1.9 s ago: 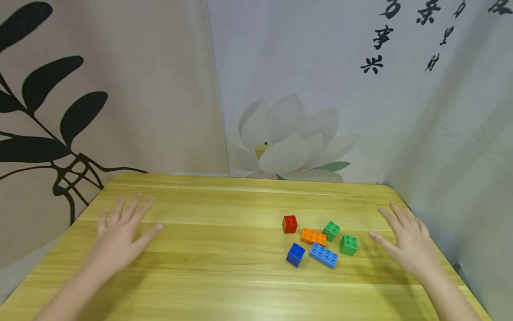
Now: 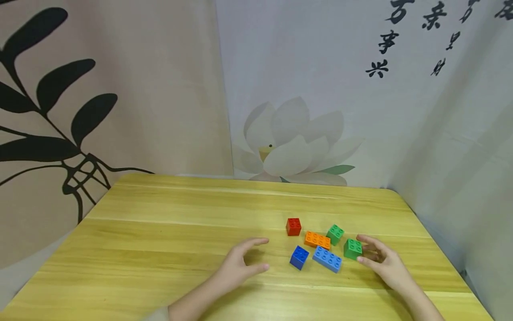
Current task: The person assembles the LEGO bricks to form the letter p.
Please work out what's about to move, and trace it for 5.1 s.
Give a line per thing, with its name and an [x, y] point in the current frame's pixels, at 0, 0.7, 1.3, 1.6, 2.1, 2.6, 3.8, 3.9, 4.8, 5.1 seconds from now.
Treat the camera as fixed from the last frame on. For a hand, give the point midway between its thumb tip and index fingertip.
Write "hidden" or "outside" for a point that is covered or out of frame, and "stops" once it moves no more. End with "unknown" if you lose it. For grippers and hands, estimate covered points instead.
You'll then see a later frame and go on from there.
dark blue square brick: [299, 258] [299, 258] [299, 258] [300, 257] [299, 256] [289, 255] [263, 263] [261, 265] stops
green square brick: [353, 249] [353, 249] [353, 249] [353, 249] [353, 249] [352, 245] [335, 248] [333, 249] [302, 250] [293, 250]
left hand: [264, 251] [286, 252] [294, 252] [294, 253] [292, 254] [282, 254] [256, 264] stops
right hand: [352, 246] [352, 247] [352, 247] [352, 247] [354, 247] [352, 244] [336, 248] [334, 249] [302, 250] [294, 250]

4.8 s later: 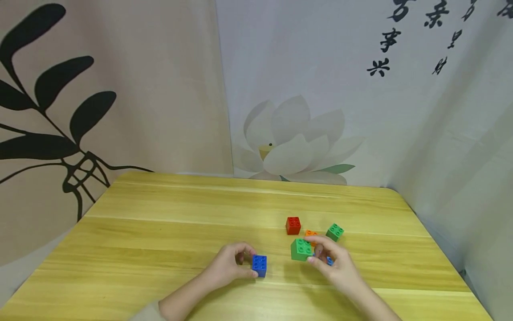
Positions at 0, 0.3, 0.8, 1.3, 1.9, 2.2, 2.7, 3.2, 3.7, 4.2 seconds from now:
green square brick: [301, 250] [293, 250] [280, 251] [269, 254] [263, 257] stops
right hand: [302, 249] [294, 250] [279, 249] [269, 252] [260, 256] stops

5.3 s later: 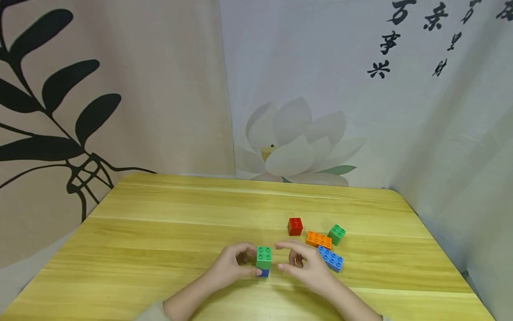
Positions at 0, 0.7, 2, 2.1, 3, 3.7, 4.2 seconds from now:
light blue long brick: [330, 259] [330, 259] [329, 258] [329, 258] [329, 258] [327, 256] [318, 252]
right hand: [272, 255] [301, 255] [326, 257] [327, 258] [326, 260] [324, 256] [316, 252]

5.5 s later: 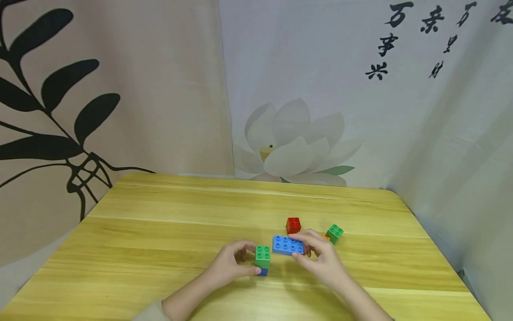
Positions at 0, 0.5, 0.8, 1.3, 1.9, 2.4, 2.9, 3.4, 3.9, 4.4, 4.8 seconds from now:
light blue long brick: [289, 246] [281, 248] [276, 249] [272, 250] stops
right hand: [286, 245] [278, 248] [273, 249] [270, 250] [268, 252] [268, 253] [268, 253] [267, 252] [271, 250] [296, 244] [314, 237]

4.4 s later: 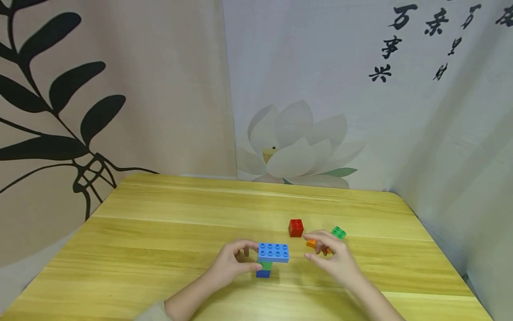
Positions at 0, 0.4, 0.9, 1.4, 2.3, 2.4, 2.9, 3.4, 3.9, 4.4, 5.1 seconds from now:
green square brick: [338, 233] [338, 233] [338, 233] [338, 233] [338, 235] [338, 235] [339, 233] [340, 229] [334, 229] [323, 232] [304, 236]
right hand: [299, 246] [316, 239] [330, 232] [336, 232] [336, 233] [336, 234] [337, 231] [339, 227] [333, 226] [322, 229] [303, 233]

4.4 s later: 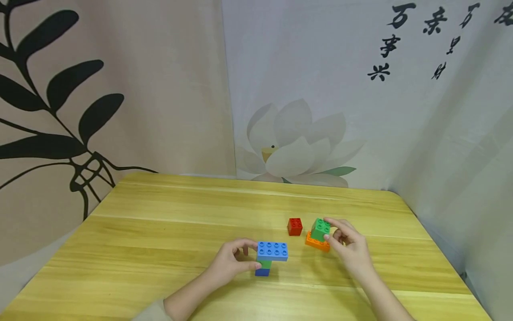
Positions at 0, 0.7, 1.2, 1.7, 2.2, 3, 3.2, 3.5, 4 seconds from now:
green square brick: [321, 230] [302, 234] [284, 237] [275, 241] [270, 243] stops
right hand: [320, 228] [301, 232] [283, 235] [272, 238] [267, 239] [264, 241] stops

